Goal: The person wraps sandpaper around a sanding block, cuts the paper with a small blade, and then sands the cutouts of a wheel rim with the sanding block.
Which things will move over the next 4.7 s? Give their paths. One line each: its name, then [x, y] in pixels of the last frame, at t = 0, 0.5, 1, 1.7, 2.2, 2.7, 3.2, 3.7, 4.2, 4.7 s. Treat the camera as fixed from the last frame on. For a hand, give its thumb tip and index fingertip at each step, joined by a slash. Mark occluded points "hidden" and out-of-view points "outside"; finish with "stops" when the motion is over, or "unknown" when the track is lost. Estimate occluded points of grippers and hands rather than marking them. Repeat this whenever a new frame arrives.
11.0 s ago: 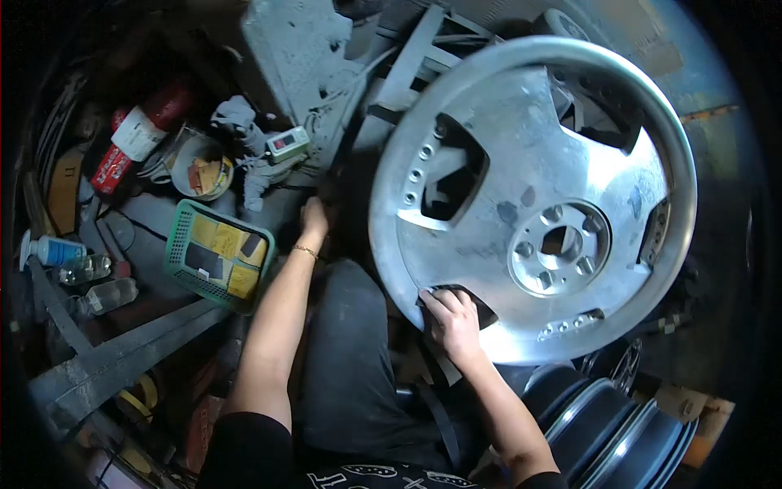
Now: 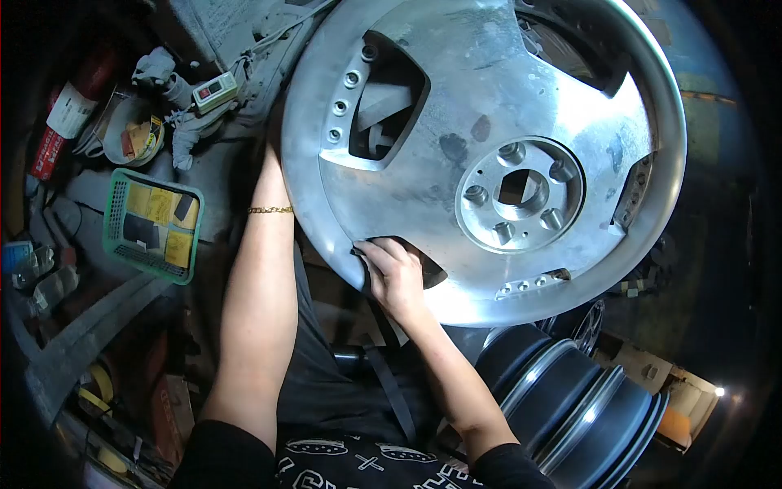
small folded gray sandpaper piece: [358, 251] [372, 264] [400, 292] [413, 339] [412, 365] [414, 363] [420, 345] [430, 293] [431, 292] [424, 291]
right hand: [367, 264]/[358, 248] [378, 273]/[369, 256] [410, 304]/[405, 288] [428, 341]/[421, 333] [418, 374]/[410, 365] [418, 351]/[409, 358] [437, 349]/[428, 341] [539, 343]/[537, 337] [520, 316]/[520, 312] [518, 314]/[519, 308]

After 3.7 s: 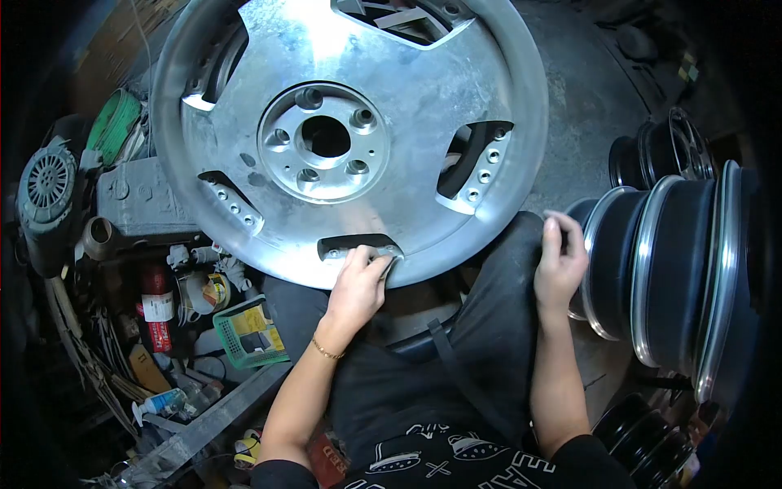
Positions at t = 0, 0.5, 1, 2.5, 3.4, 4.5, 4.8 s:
right hand: [544, 223]/[541, 217] [524, 206]/[524, 201] [521, 206]/[521, 198] [503, 199]/[512, 195] stops

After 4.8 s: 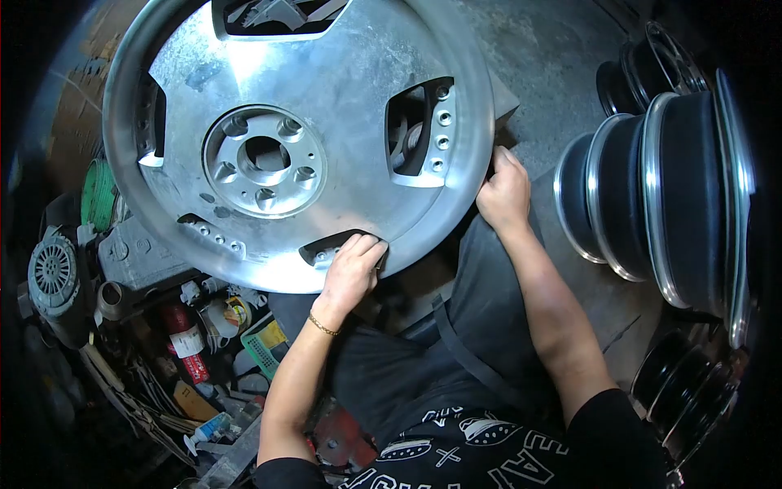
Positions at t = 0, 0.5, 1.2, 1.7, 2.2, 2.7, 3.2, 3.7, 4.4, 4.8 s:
small folded gray sandpaper piece: [381, 257] [378, 255] [376, 251] [375, 248] [375, 250] [379, 248] [379, 249] [380, 250] [374, 249] [357, 260]
left hand: [369, 266]/[382, 249] [367, 266]/[380, 247] [366, 270]/[383, 247] [367, 273]/[382, 250] [365, 269]/[378, 249] [366, 270]/[380, 247] [368, 266]/[381, 249] [368, 267]/[381, 247] [365, 269]/[377, 250] [351, 277]/[359, 258]

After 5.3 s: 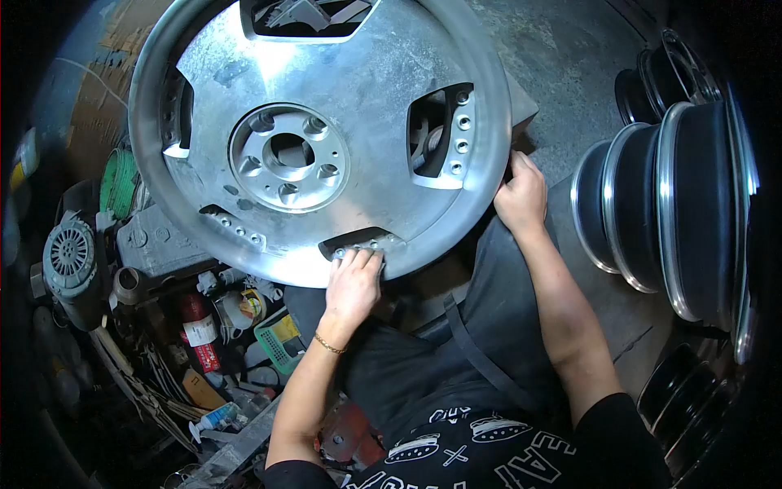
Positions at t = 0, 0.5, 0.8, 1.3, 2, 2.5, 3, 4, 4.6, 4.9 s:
small folded gray sandpaper piece: [379, 259] [395, 251] [391, 254] [394, 259] [385, 262] [388, 259] [387, 259] [393, 255] stops
left hand: [381, 268]/[381, 253] [392, 265]/[392, 248] [390, 271]/[391, 252] [389, 272]/[392, 252] [384, 276]/[385, 257] [392, 271]/[392, 254] [385, 271]/[384, 255] [389, 268]/[390, 250] [400, 264]/[402, 246] [397, 263]/[398, 246]

